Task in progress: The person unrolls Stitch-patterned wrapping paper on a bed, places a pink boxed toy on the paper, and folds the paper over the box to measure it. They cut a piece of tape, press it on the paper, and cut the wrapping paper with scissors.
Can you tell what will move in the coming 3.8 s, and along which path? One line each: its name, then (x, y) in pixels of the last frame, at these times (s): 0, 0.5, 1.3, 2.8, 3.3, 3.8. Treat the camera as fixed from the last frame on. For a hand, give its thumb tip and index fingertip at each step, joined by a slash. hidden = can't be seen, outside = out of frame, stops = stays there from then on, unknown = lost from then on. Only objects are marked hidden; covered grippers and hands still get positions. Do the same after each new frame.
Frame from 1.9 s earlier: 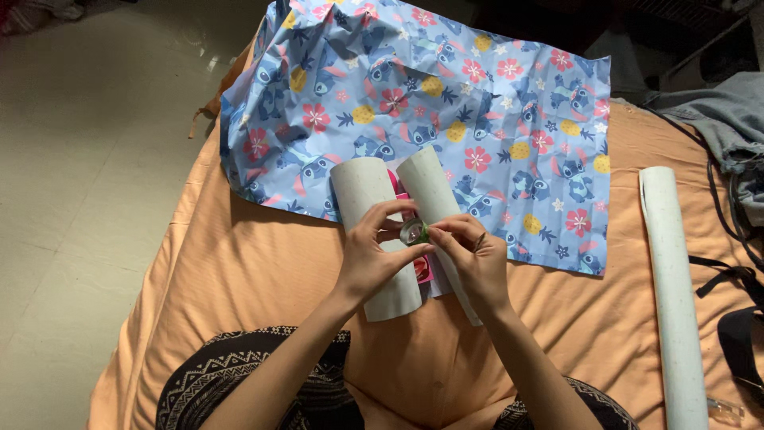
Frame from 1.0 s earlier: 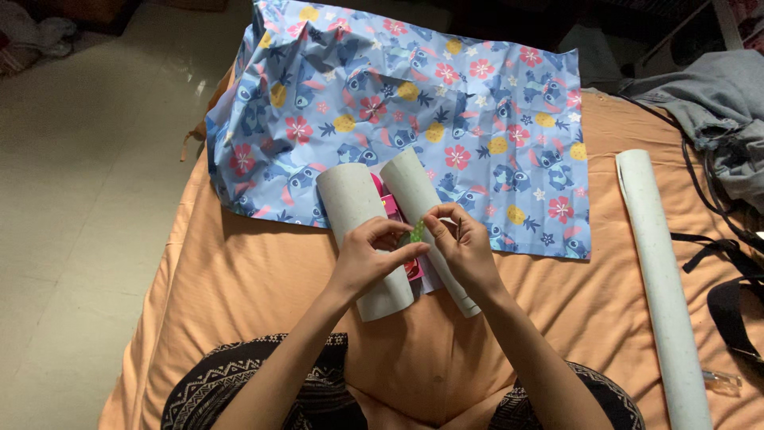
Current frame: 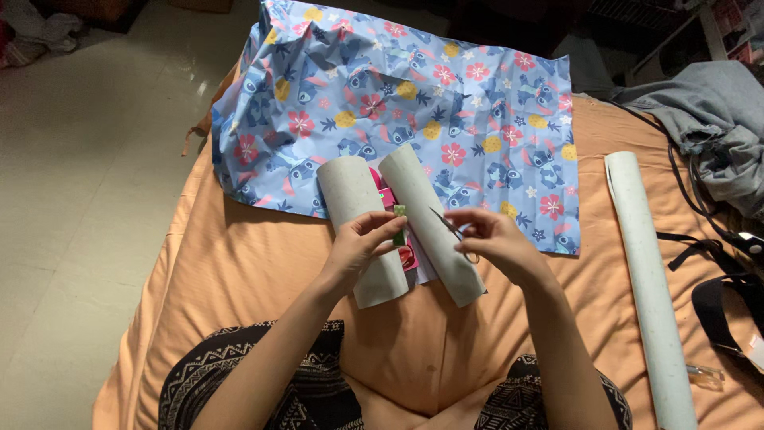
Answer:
small metal scissors: (455, 232) (460, 220) (447, 221) (429, 209) (444, 226) (448, 242)
left hand: (396, 222)/(402, 219) (396, 220)/(383, 201) (406, 232)/(405, 210) (409, 229)/(408, 206) (412, 236)/(413, 212) (417, 244)/(419, 220)
right hand: (455, 246)/(444, 216) (475, 215)/(469, 208) (460, 238)/(468, 223) (433, 232)/(432, 225) (467, 240)/(459, 229) (476, 255)/(462, 244)

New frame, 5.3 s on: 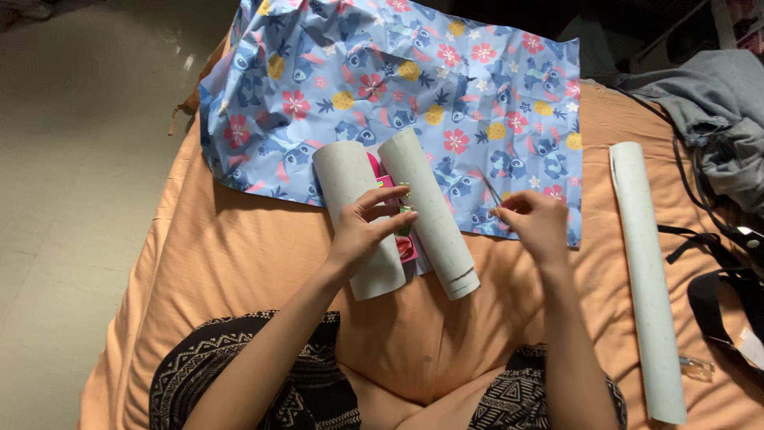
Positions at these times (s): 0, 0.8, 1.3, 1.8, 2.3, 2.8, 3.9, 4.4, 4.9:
green patterned tape roll: (405, 220) (435, 239) (425, 214) (498, 194) stops
small metal scissors: (497, 199) (477, 190) (477, 190) (477, 190) hidden hidden hidden hidden hidden
small piece of green tape: (403, 192) (444, 210) (461, 164) (545, 148) (499, 158) (451, 177) (415, 199) (407, 208) (403, 213)
curled pale green wrapping paper sheet with grid backing: (394, 215) (394, 215) (394, 215) (394, 215) (396, 218) (407, 212) (411, 207) stops
left hand: (411, 219)/(408, 191) (443, 244)/(415, 175) (434, 222)/(381, 155) (408, 213)/(384, 161) (383, 239)/(375, 188) (389, 236)/(396, 198) stops
right hand: (494, 209)/(502, 204) (452, 209)/(449, 202) (447, 235)/(471, 167) (487, 207)/(547, 151) (433, 216)/(497, 167) (426, 224)/(462, 185) (426, 200)/(420, 197) (413, 203)/(408, 205) (409, 204)/(404, 206)

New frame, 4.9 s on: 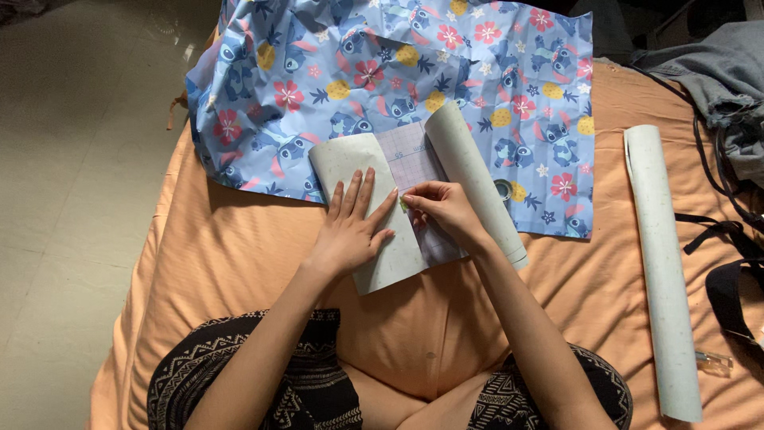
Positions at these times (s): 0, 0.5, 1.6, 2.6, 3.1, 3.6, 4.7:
right hand: (409, 197)/(404, 198) (407, 198)/(403, 198) (407, 209)/(412, 187) (410, 215)/(402, 197) (418, 214)/(402, 201) (420, 220)/(405, 208) (408, 220)/(405, 203)

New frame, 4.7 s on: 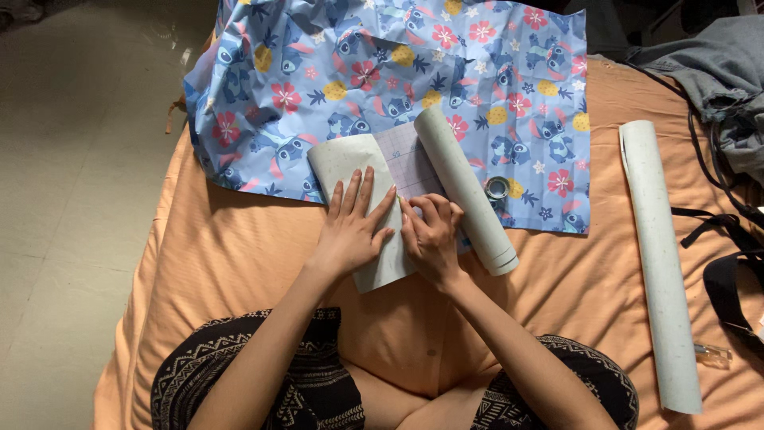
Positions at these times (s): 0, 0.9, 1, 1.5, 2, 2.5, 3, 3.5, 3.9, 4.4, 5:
curled pale green wrapping paper sheet with grid backing: (408, 198) (405, 200) (405, 199) (408, 199) (424, 194) (433, 192) (422, 195) stops
left hand: (391, 230)/(394, 187) (390, 229)/(396, 187) (392, 230)/(395, 187) (392, 230)/(396, 187) (391, 230)/(405, 192) (391, 231)/(407, 198) (392, 229)/(407, 198) (394, 230)/(407, 198) (395, 231)/(404, 196) (393, 229)/(390, 182) (394, 231)/(394, 183)
right hand: (406, 219)/(403, 202) (401, 223)/(403, 196) (405, 220)/(408, 193) (411, 215)/(412, 184) (466, 196)/(456, 181) (513, 193)/(525, 149) (434, 207)/(432, 188) (408, 217)/(415, 191) (413, 216)/(414, 198) (406, 221)/(401, 208) (407, 199)/(403, 194)

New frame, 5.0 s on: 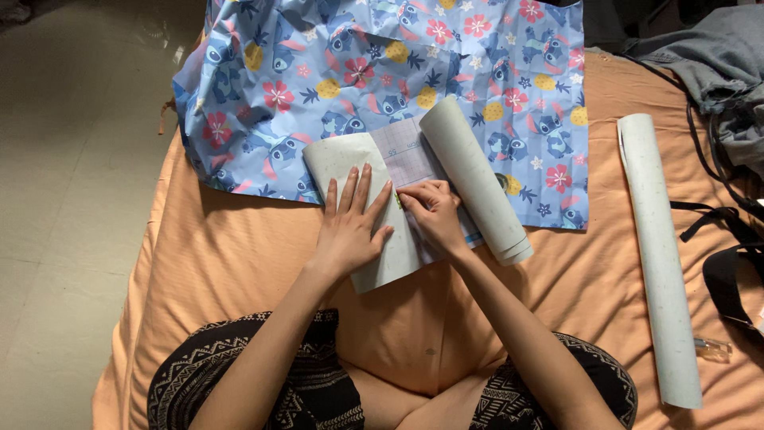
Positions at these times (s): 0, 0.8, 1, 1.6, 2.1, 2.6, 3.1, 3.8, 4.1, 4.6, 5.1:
right hand: (403, 197)/(398, 191) (408, 196)/(406, 191) (411, 191)/(410, 189) (411, 195)/(409, 203) (419, 194)/(416, 199) (414, 194)/(412, 196) (406, 192)/(404, 198) (408, 191)/(408, 198) (401, 196)/(400, 201) (397, 197)/(398, 203) (394, 198)/(400, 194)

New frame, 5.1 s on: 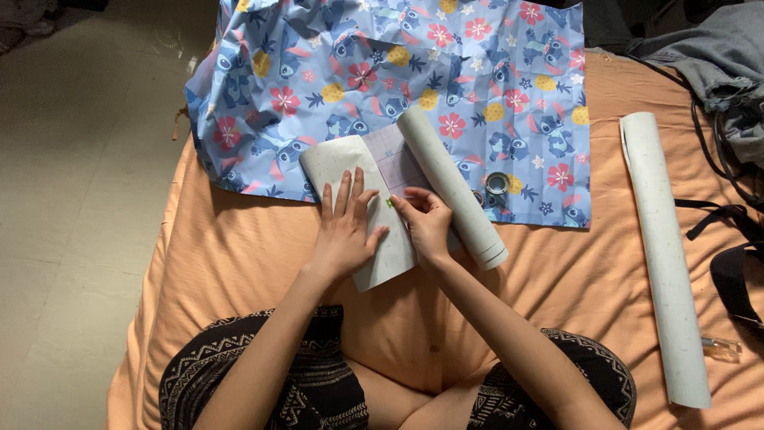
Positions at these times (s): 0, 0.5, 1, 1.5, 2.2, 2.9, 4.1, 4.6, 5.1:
left hand: (386, 229)/(373, 190) (386, 228)/(385, 198) (386, 225)/(382, 197) (385, 227)/(377, 186) (386, 225)/(380, 181) (389, 223)/(385, 184) (397, 225)/(384, 194) stops
right hand: (397, 198)/(403, 194) (397, 198)/(396, 199) (392, 200)/(394, 199) (390, 201)/(391, 199) (390, 195)/(390, 201) (396, 202)/(392, 196) (409, 212)/(388, 198) stops

